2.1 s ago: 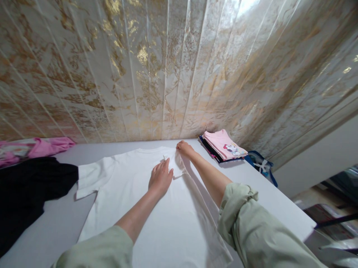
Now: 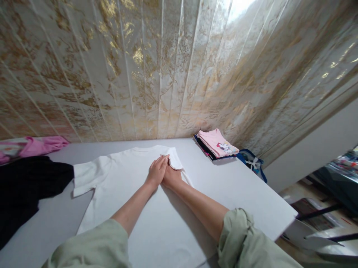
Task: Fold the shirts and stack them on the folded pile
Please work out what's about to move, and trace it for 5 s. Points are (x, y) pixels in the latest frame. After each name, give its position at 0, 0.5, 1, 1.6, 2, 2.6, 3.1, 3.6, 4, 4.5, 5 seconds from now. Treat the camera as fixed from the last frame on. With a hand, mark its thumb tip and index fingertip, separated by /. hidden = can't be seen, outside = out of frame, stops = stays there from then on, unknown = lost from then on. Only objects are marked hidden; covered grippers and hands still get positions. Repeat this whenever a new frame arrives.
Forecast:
white T-shirt: (148, 203) (147, 203) (146, 202) (149, 202) (151, 202) (143, 210) (139, 216) (142, 213) (141, 210) (143, 210) (142, 205)
left hand: (165, 159)/(169, 155) (166, 160)/(169, 156) (166, 165)/(169, 164) (162, 165)/(164, 156) (164, 166)/(164, 160) (152, 180)/(147, 168) (119, 185)/(118, 173) (81, 174)/(70, 174) (80, 167)/(78, 165) (119, 170)/(117, 159) (101, 160)/(109, 157)
right hand: (160, 169)/(160, 159) (161, 165)/(161, 157) (174, 184)/(174, 176) (166, 160)/(171, 152) (166, 160)/(169, 152) (163, 159)/(168, 152) (127, 170)/(127, 160) (110, 179)/(112, 166) (109, 179)/(112, 166) (112, 178)/(115, 170) (117, 172)/(115, 165)

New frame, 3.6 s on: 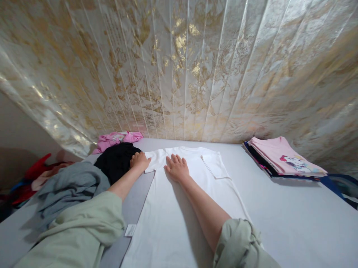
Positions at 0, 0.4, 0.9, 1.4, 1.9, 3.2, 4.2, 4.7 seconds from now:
white T-shirt: (185, 203) (185, 199) (187, 199) (186, 196) stops
left hand: (149, 158)/(143, 157) (150, 153)/(148, 151) (172, 161)/(170, 152) (161, 151)/(165, 150) (163, 154)/(166, 148) (173, 161)/(168, 150) (175, 169)/(173, 159) (183, 159)/(176, 151)
right hand: (165, 166)/(167, 157) (165, 166)/(167, 157) (167, 166)/(168, 161) (170, 162)/(168, 157) (167, 162)/(165, 155) (179, 158)/(177, 158) (202, 155)/(202, 148) (204, 163)/(208, 156)

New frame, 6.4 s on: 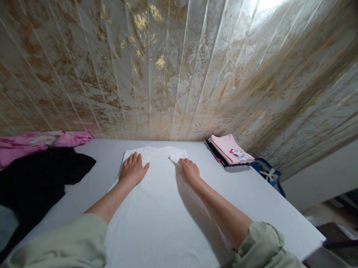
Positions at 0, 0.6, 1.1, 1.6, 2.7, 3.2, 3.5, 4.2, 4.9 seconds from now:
white T-shirt: (157, 201) (159, 196) (159, 191) (160, 190) (159, 196) (152, 199) (152, 200) (153, 198) (153, 203)
right hand: (185, 167)/(180, 164) (192, 161)/(190, 161) (190, 173)/(183, 164) (186, 172)/(184, 161) (187, 158)/(183, 155) (172, 158)/(179, 151) unknown

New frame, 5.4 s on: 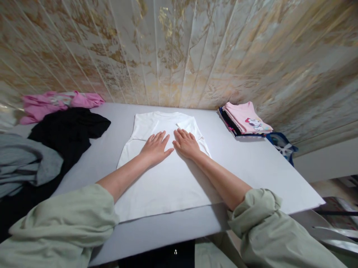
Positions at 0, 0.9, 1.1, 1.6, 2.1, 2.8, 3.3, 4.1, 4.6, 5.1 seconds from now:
left hand: (172, 149)/(169, 137) (153, 189)/(157, 168) (144, 200)/(148, 177) (164, 168)/(166, 153) (164, 164)/(161, 148) (164, 160)/(164, 146) (165, 160)/(162, 146) (164, 159)/(164, 146) (174, 141)/(176, 133) (171, 143)/(168, 132)
right hand: (174, 142)/(175, 132) (196, 194)/(193, 172) (198, 195)/(195, 173) (169, 174)/(170, 155) (177, 168)/(178, 151) (171, 164)/(172, 148) (171, 164)/(171, 148) (171, 164)/(173, 147) (171, 164)/(174, 147) (173, 152)/(176, 139)

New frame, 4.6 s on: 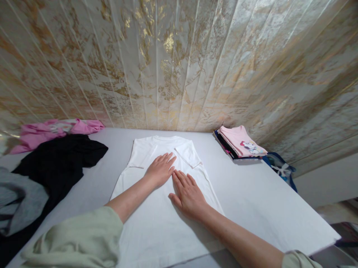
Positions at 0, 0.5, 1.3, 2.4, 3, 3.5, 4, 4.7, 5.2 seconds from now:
left hand: (173, 167)/(175, 157) (170, 169)/(167, 157) (161, 203)/(161, 182) (147, 159)/(140, 149) (145, 149)/(136, 141) stops
right hand: (170, 195)/(173, 174) (172, 180)/(175, 164) (174, 191)/(178, 173) (181, 155)/(183, 147) (181, 150)/(187, 143) unknown

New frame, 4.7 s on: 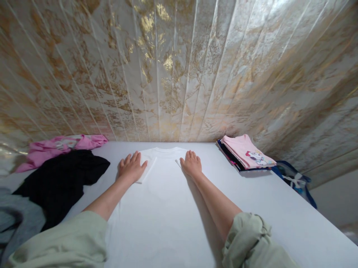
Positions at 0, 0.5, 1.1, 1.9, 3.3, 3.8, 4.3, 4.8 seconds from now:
white T-shirt: (160, 201) (160, 201) (162, 203) (162, 206) (167, 204) (172, 206) (179, 207) (178, 206)

